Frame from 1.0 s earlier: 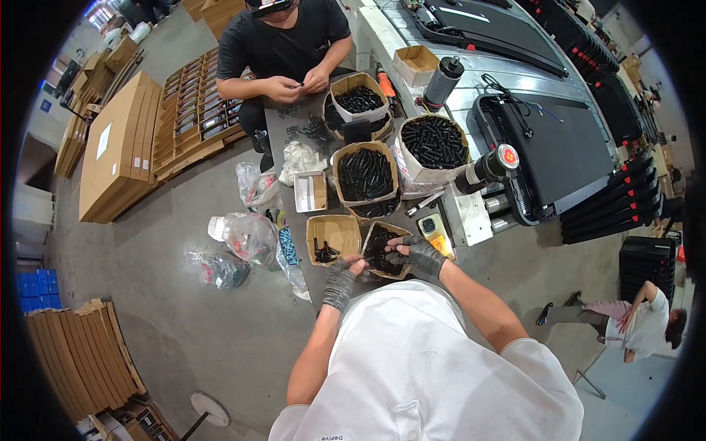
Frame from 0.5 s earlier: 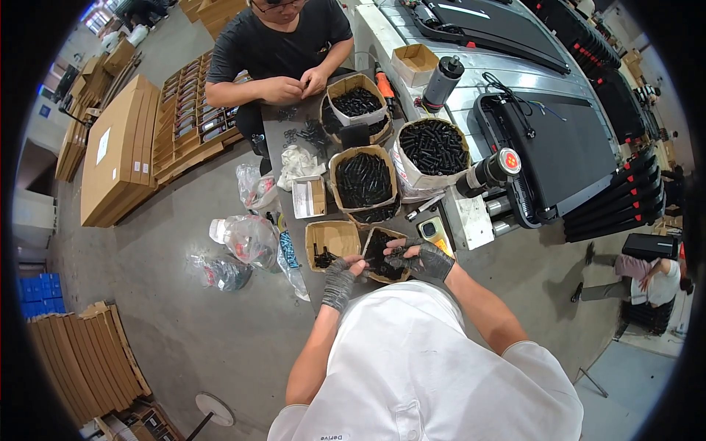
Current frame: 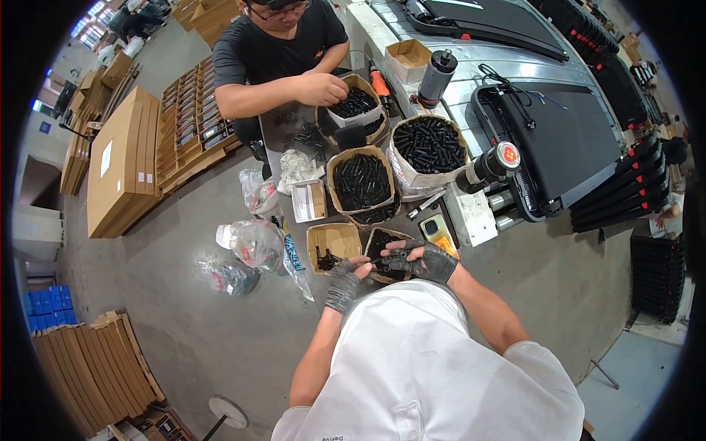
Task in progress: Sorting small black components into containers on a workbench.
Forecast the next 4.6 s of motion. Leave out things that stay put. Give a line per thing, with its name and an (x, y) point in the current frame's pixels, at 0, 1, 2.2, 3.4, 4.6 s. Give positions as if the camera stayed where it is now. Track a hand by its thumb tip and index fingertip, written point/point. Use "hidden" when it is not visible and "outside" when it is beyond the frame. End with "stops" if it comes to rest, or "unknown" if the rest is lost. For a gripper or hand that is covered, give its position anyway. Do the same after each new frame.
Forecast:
left hand: (368, 265)/(368, 261) (373, 256)/(371, 250) (376, 254)/(378, 251) (371, 253)/(376, 252) (375, 254)/(382, 254)
right hand: (411, 256)/(390, 247) (391, 255)/(387, 252) (399, 246)/(394, 244) (408, 250)/(394, 243) (389, 251)/(390, 249)

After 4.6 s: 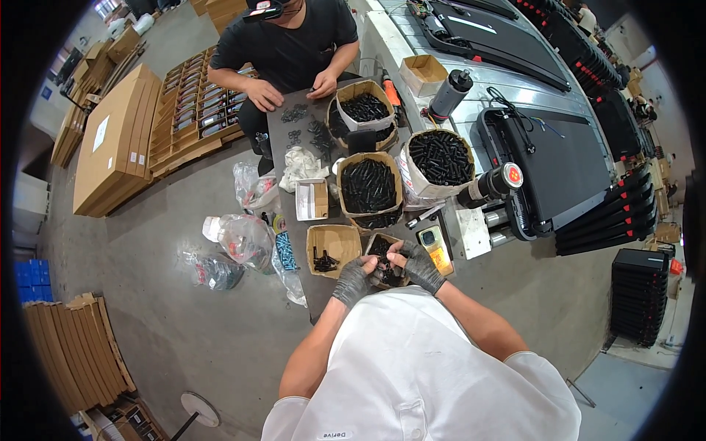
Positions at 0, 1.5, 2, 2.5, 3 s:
small black bolt: (382, 260) (377, 253) (381, 249) (379, 247) (324, 261)
left hand: (375, 259)/(381, 260) (372, 252)/(373, 248) (377, 254)/(377, 247) (380, 254)/(379, 244) (333, 260)/(332, 254)
right hand: (390, 257)/(390, 256) (385, 258)/(387, 252) (388, 254)/(388, 244) (387, 248)/(385, 241) (380, 191)/(377, 185)

